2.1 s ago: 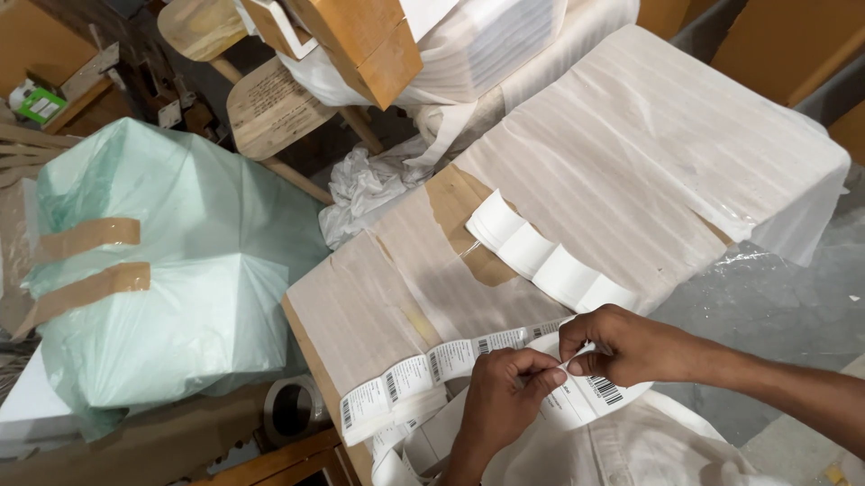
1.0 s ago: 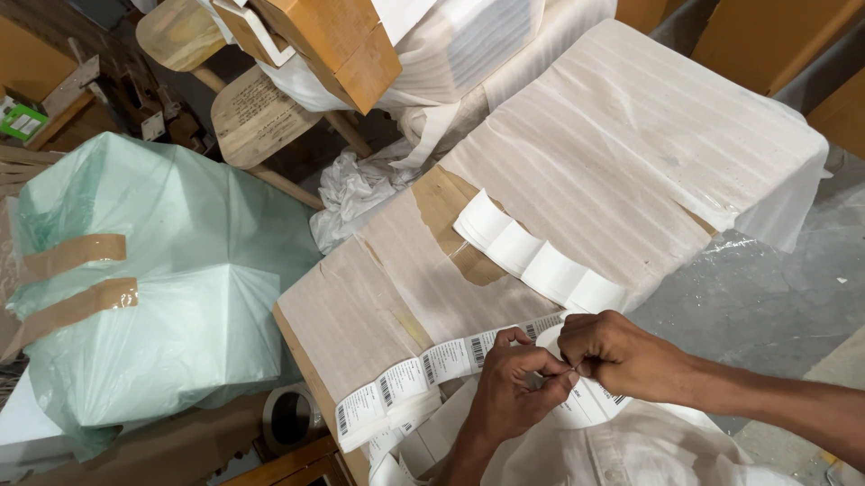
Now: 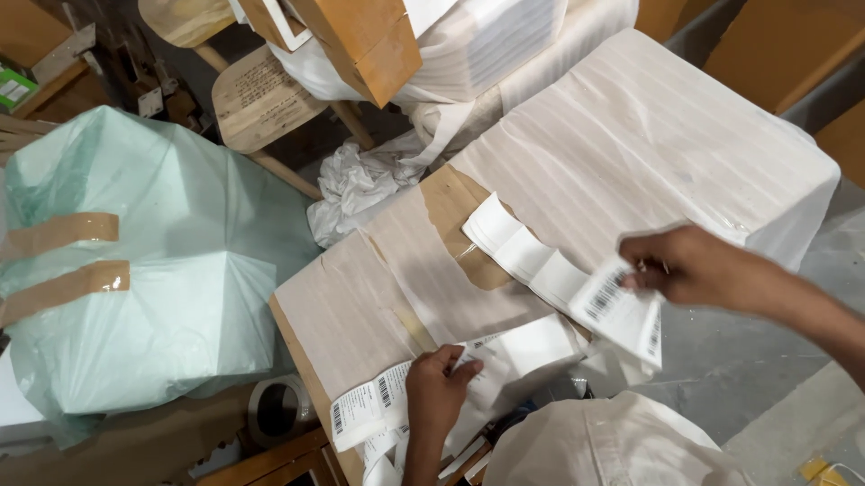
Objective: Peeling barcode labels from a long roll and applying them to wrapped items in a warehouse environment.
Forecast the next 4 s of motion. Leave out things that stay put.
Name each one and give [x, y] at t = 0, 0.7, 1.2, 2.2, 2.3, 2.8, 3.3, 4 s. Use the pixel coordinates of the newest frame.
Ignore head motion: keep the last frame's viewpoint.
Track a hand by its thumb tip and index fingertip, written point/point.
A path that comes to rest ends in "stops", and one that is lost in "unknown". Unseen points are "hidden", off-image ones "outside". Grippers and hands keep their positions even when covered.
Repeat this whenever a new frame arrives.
long barcode label strip: [487, 358] [438, 362] [450, 353] [438, 358] [438, 357] [436, 355] [465, 352] [431, 350]
short barcode label strip: [622, 313] [426, 121] [547, 254] [521, 255] [522, 256] [546, 270] [544, 265] [549, 274]
left hand: [483, 366]/[471, 357] [480, 404]/[473, 392] [519, 390]/[508, 369] [495, 427]/[483, 412] [497, 421]/[486, 405] [520, 347]/[515, 344] [581, 394]/[575, 373] [517, 404]/[512, 383]
right hand: [611, 284]/[633, 276] [436, 56]/[435, 54] [620, 297]/[623, 303] [523, 291]/[524, 259] [527, 292]/[525, 261] [540, 354]/[526, 335] [572, 284]/[569, 269] [512, 219]/[522, 229]

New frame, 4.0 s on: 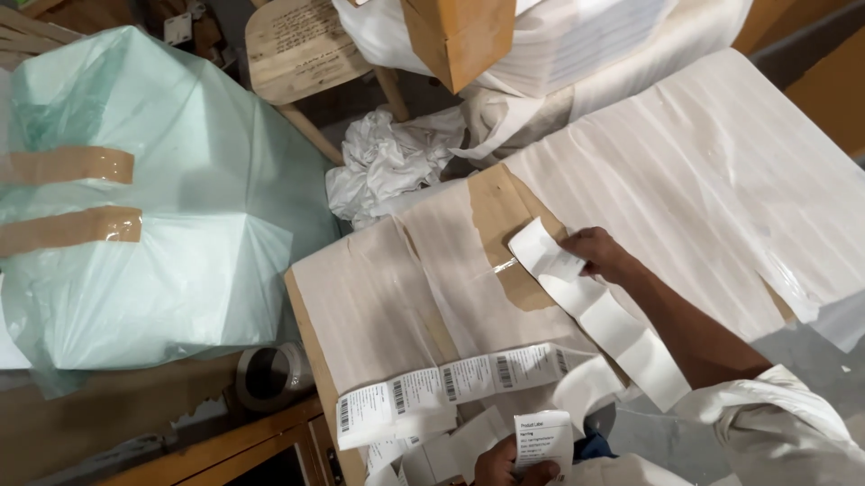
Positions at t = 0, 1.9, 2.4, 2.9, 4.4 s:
long barcode label strip: [459, 379] [689, 388] [551, 417] [543, 431] [530, 419]
short barcode label strip: [592, 308] [578, 292] stops
left hand: [553, 461]/[544, 430] [635, 427]/[639, 424] [675, 450]/[663, 438] [676, 441]/[665, 436] [660, 461]/[653, 431]

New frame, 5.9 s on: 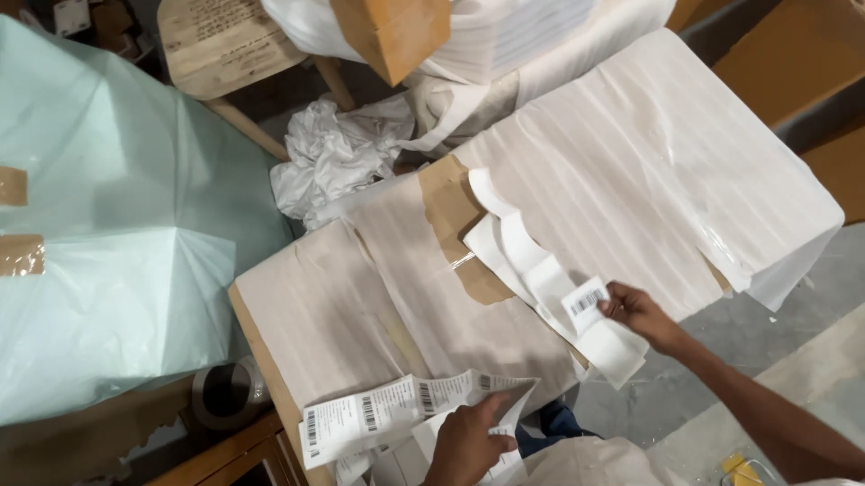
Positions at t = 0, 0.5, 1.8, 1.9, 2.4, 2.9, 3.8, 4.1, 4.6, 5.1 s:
long barcode label strip: [419, 400] [431, 403] [631, 378] [664, 391] [692, 384] [634, 384] [482, 448] [485, 448] [489, 451] [492, 438]
short barcode label strip: [534, 263] [545, 298] [555, 296] stops
left hand: [515, 450]/[505, 397] [533, 478]/[522, 427] [604, 444]/[601, 403] [616, 450]/[616, 422] [615, 435]/[615, 418] [595, 439]/[590, 430] [624, 445]/[612, 432] [632, 448]/[624, 440] [639, 457]/[629, 457] [637, 455]/[628, 459]
right hand: [597, 304]/[594, 306] [597, 339]/[596, 334] [733, 234]/[725, 223] outside outside unknown

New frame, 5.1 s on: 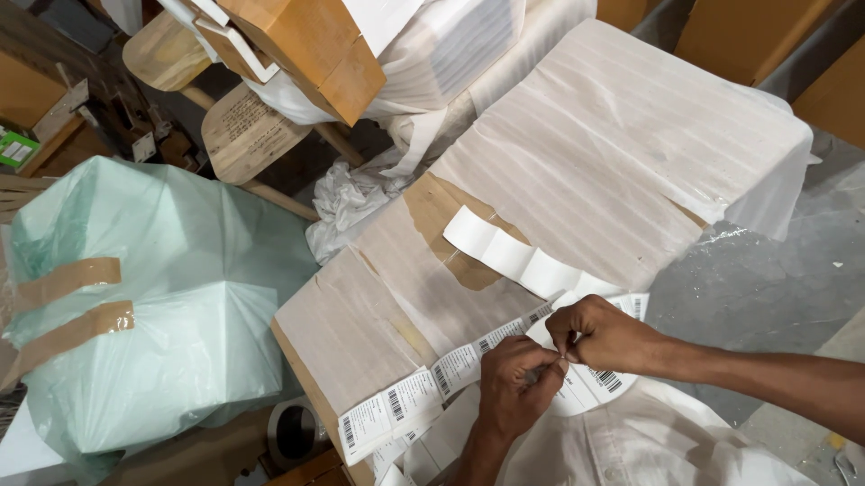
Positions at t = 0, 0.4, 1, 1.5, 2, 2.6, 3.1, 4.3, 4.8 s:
long barcode label strip: [449, 374] [446, 376] [429, 383] [450, 381] [430, 362] [440, 369] [442, 390] [571, 348] [569, 330]
short barcode label strip: hidden [617, 374] [540, 247] [387, 154] [502, 243] [530, 266] [517, 275] stops
left hand: [563, 363]/[559, 369] [572, 381]/[560, 367] [483, 401]/[472, 388] [501, 428]/[490, 415] [515, 375]/[504, 351] [523, 368]/[511, 351] [552, 328]/[531, 298] [556, 393]/[554, 380] [544, 382]/[546, 380]
right hand: [583, 352]/[573, 357] [597, 364]/[594, 356] [509, 218]/[527, 215] [377, 100]/[384, 101] [584, 280]/[584, 282] [626, 300]/[607, 275] [567, 304]/[561, 299] outside outside

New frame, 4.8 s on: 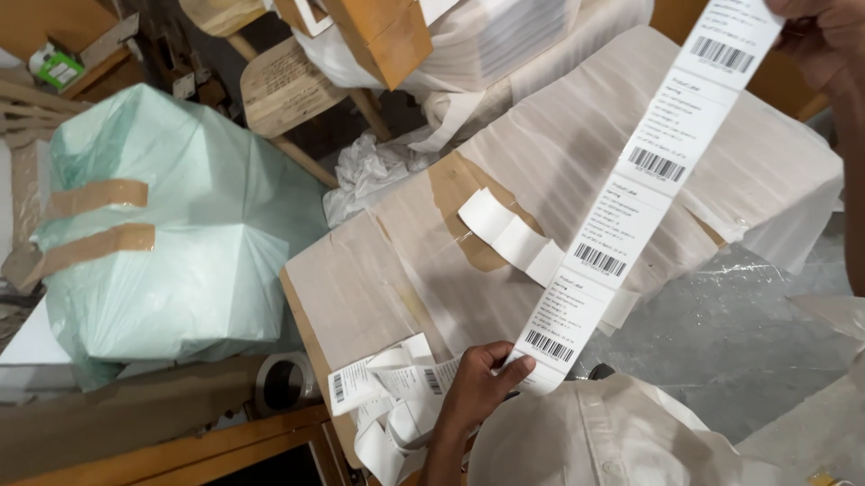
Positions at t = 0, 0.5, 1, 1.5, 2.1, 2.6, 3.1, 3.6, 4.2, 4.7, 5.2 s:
long barcode label strip: [565, 317] [574, 320] [441, 361] [437, 344] [441, 348] [440, 349] [438, 348] [419, 345] [407, 338] [437, 341] [437, 345]
short barcode label strip: hidden hidden hidden hidden hidden hidden [609, 378] [541, 225] [476, 163] [551, 255] [544, 248]
left hand: [533, 362]/[534, 362] [541, 362]/[539, 365] [565, 375]/[555, 366] [558, 358]/[550, 354] [566, 366]/[561, 367] [567, 365]/[566, 367] [552, 378]/[546, 367] [518, 371]/[511, 340] [502, 345]/[486, 306] [546, 356]/[540, 307] [532, 379]/[517, 331]
right hand: outside/[771, 2] [744, 39]/[757, 30] [566, 368]/[565, 355] [576, 355]/[566, 352] [582, 363]/[580, 366] [584, 365]/[582, 368] [594, 372]/[602, 365] [477, 165]/[481, 167] [516, 159]/[512, 152] [603, 307]/[599, 304] [544, 282]/[559, 236]

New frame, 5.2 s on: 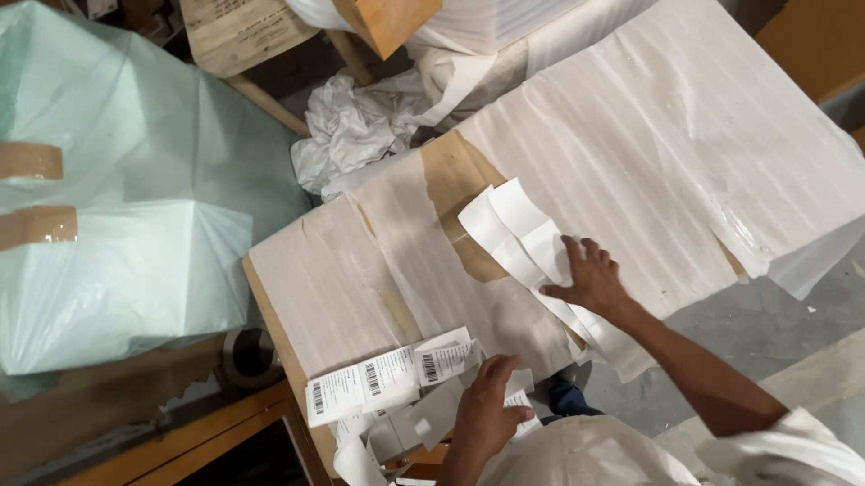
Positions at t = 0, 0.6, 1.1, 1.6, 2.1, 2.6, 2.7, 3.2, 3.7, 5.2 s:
long barcode label strip: [426, 371] [410, 374] [597, 332] [669, 312] [640, 361] [628, 362] [627, 361] [619, 374] [523, 433] [417, 429]
short barcode label strip: [551, 257] [526, 264] [560, 283] stops
left hand: [531, 417]/[517, 359] [506, 394]/[478, 353] [580, 390]/[582, 362] [564, 389]/[570, 370] [564, 418]/[565, 402] [557, 419]/[561, 412] [556, 420]/[559, 415] [566, 438]/[563, 430] [529, 457]/[526, 444] [548, 448]/[541, 438]
right hand: [546, 291]/[566, 238] [526, 294]/[542, 247] [707, 224]/[712, 223] outside outside outside outside outside/[857, 190] [564, 335]/[562, 309] [562, 431]/[558, 428]

